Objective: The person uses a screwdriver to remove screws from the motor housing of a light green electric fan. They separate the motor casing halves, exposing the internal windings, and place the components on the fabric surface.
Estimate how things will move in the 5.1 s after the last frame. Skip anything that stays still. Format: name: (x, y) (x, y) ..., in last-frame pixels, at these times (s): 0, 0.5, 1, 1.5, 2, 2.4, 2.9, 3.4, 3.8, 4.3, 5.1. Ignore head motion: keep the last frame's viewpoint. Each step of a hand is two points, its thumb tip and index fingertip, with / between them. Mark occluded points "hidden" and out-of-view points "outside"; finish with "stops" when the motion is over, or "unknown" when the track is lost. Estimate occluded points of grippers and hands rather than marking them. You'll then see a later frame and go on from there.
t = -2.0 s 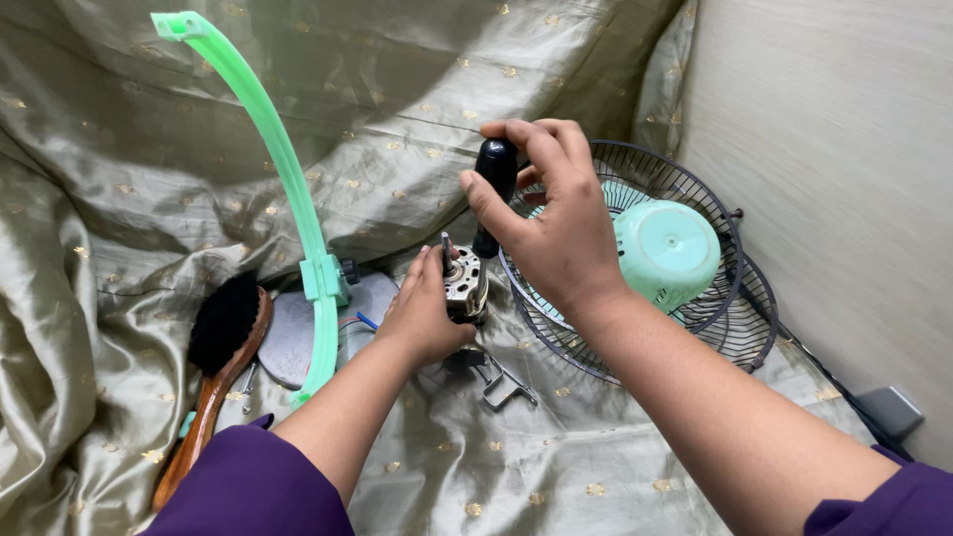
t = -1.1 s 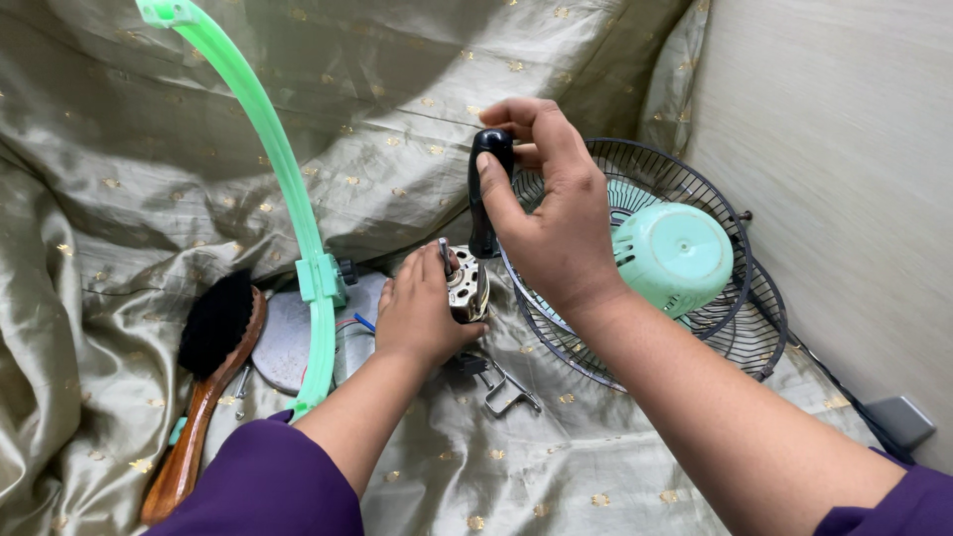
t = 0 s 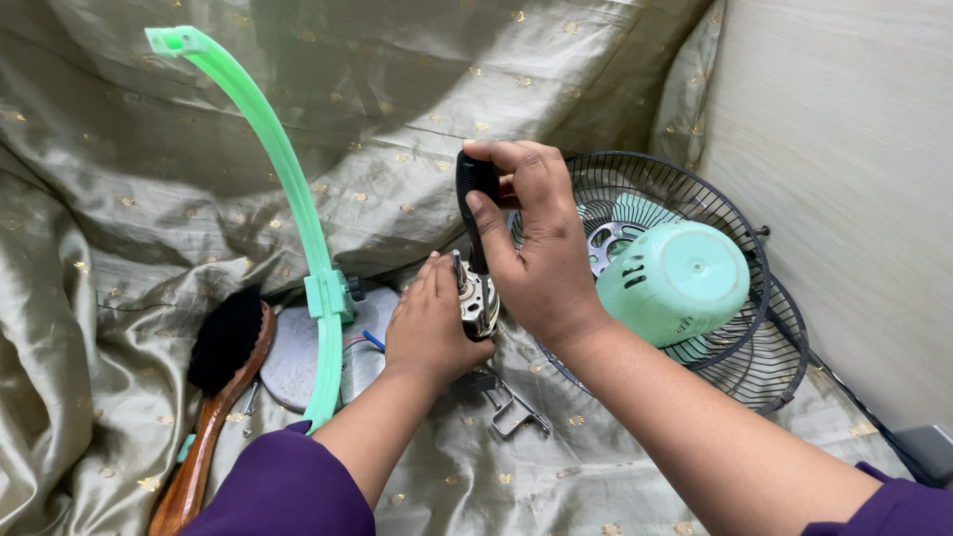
black-handled screwdriver: (478, 231) (478, 234) (480, 238) (485, 239) (505, 238) (484, 247) (481, 243) (478, 241) (475, 243) (485, 239) (478, 243)
right hand: (470, 203)/(474, 152) (458, 198)/(483, 171) (448, 202)/(479, 167) (447, 176)/(491, 173) (515, 171)/(494, 162) (460, 202)/(476, 168) (453, 197)/(465, 164) (455, 206)/(454, 160) (446, 220)/(456, 175) (459, 213)/(473, 165) (452, 210)/(464, 184)

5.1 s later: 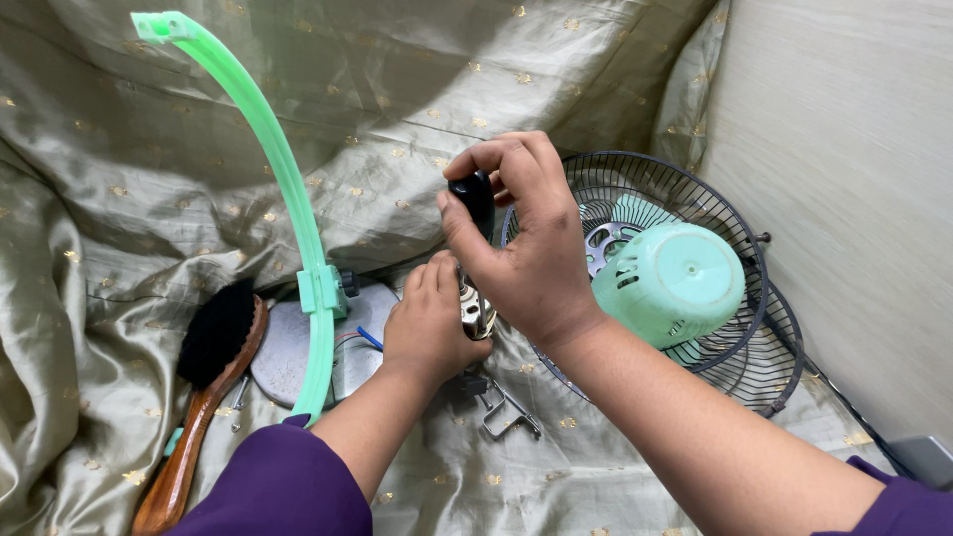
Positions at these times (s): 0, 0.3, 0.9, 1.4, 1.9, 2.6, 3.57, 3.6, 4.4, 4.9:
black-handled screwdriver: (476, 238) (484, 236) (512, 227) (494, 227) (486, 237) (484, 234) (498, 231) (496, 231) (483, 239) (483, 240)
right hand: (451, 203)/(464, 177) (453, 212)/(484, 182) (482, 217)/(519, 159) (472, 217)/(497, 155) (454, 238)/(485, 165) (454, 234)/(493, 158) (472, 234)/(520, 159) (470, 236)/(518, 160) (457, 246)/(497, 169) (455, 244)/(497, 161)

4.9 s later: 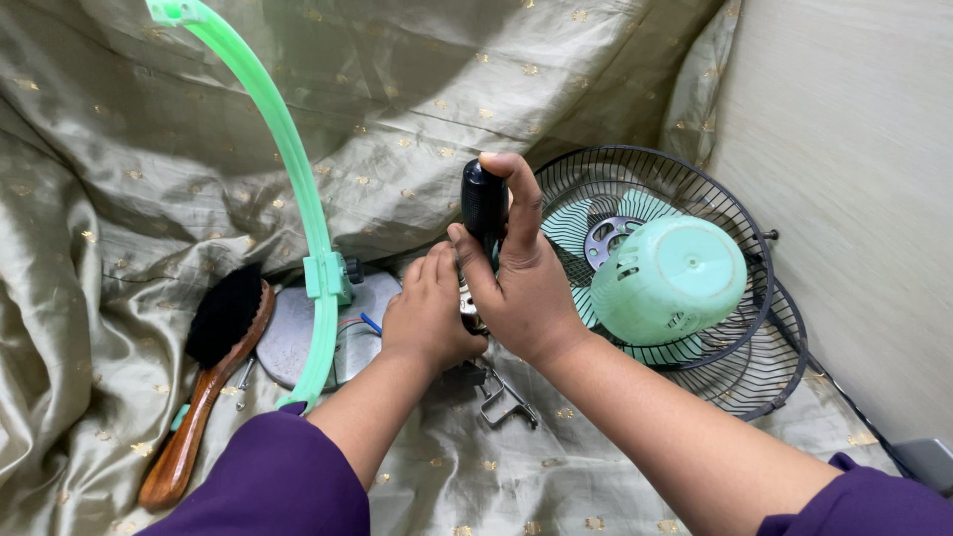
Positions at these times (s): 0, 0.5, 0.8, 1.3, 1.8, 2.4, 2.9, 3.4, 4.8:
black-handled screwdriver: (484, 232) (498, 221) (504, 216) (518, 220) (511, 220) (514, 220) (511, 217) (508, 216) (502, 214)
right hand: (456, 236)/(500, 154) (469, 219)/(518, 143) (479, 212)/(531, 137) (492, 217)/(550, 144) (486, 217)/(546, 156) (485, 218)/(549, 154) (483, 216)/(542, 152) (478, 216)/(539, 153) (473, 214)/(529, 148)

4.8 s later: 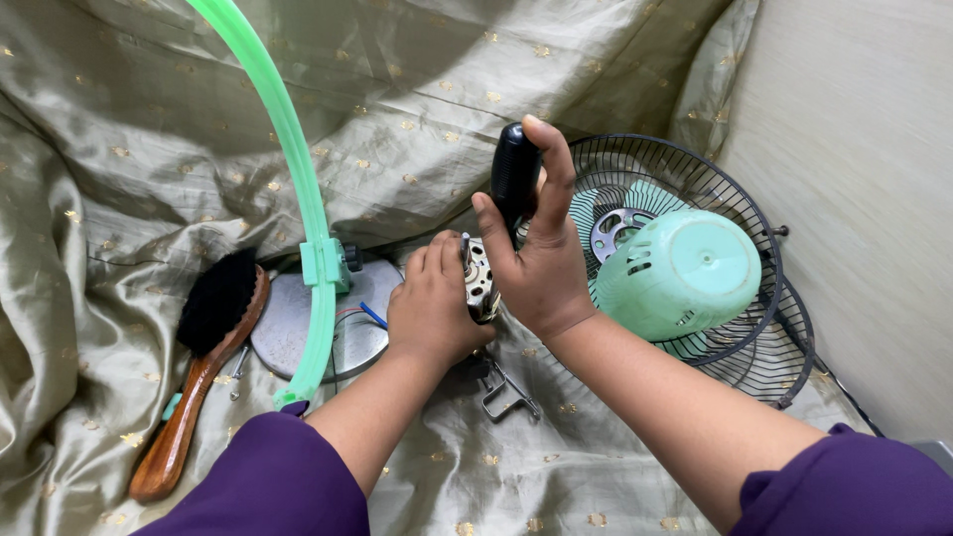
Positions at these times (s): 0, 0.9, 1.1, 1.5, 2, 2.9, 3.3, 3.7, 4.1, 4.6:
black-handled screwdriver: (509, 203) (481, 211) (488, 210) (488, 217) (492, 216) (507, 215) (504, 211) (499, 216) (493, 214) (485, 215)
right hand: (478, 202)/(541, 132) (436, 175)/(484, 147) (467, 151)/(484, 130) (451, 137)/(491, 143) (449, 143)/(489, 134) (528, 145)/(502, 129) (488, 144)/(494, 107) (476, 153)/(484, 123) (465, 163)/(477, 122) (466, 166)/(472, 132)

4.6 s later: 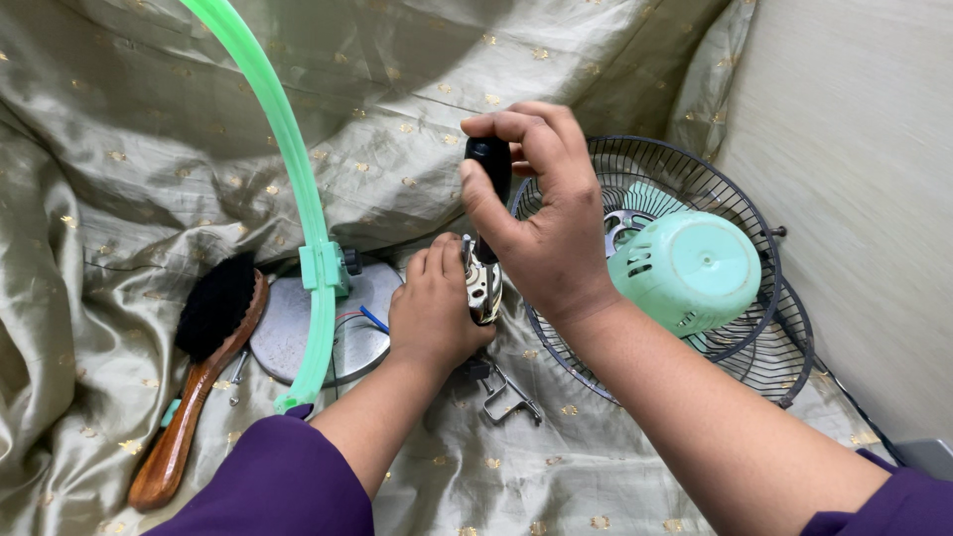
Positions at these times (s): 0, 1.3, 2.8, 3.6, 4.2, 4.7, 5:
right hand: (468, 168)/(474, 134) (472, 152)/(476, 114) (457, 174)/(474, 144) (466, 170)/(474, 141) (494, 160)/(496, 118) (457, 157)/(470, 118) (460, 148)/(485, 123)

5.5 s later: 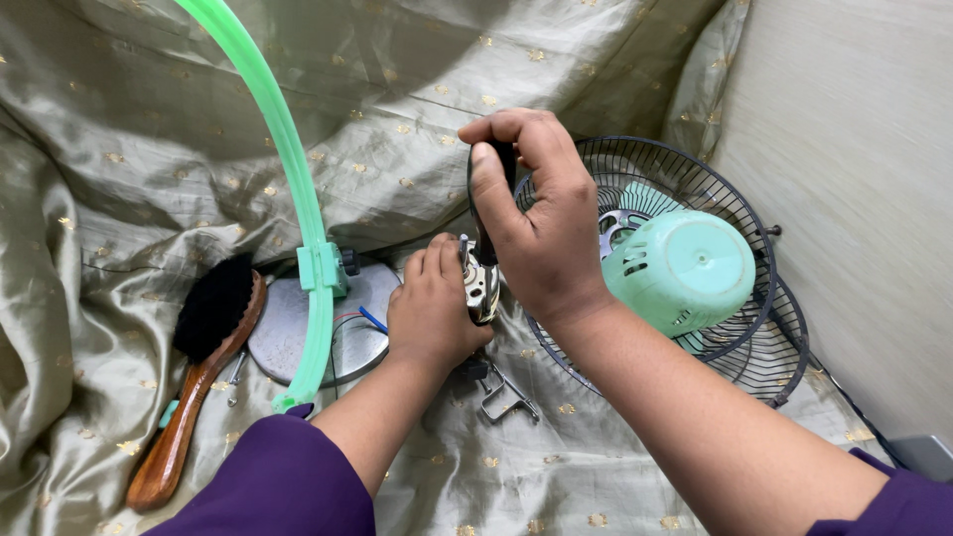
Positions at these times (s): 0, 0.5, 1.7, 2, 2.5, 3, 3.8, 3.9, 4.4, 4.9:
black-handled screwdriver: (488, 219) (496, 217) (498, 216) (504, 223) (514, 221) (590, 232) (607, 232) (608, 231) (595, 238) (596, 235)
left hand: (485, 332)/(452, 239) (486, 333)/(451, 239) (484, 332)/(449, 239) (481, 339)/(451, 237) (487, 331)/(454, 238) (501, 317)/(447, 237) (503, 311)/(442, 238) (498, 308)/(443, 238) (497, 323)/(443, 237) (501, 316)/(441, 236)
right hand: (476, 148)/(470, 130) (491, 146)/(479, 132) (494, 152)/(492, 133) (484, 158)/(502, 149) (482, 209)/(511, 156) (570, 223)/(653, 148) (589, 220)/(679, 152) (593, 221)/(683, 152) (581, 229)/(661, 164) (581, 224)/(669, 157)

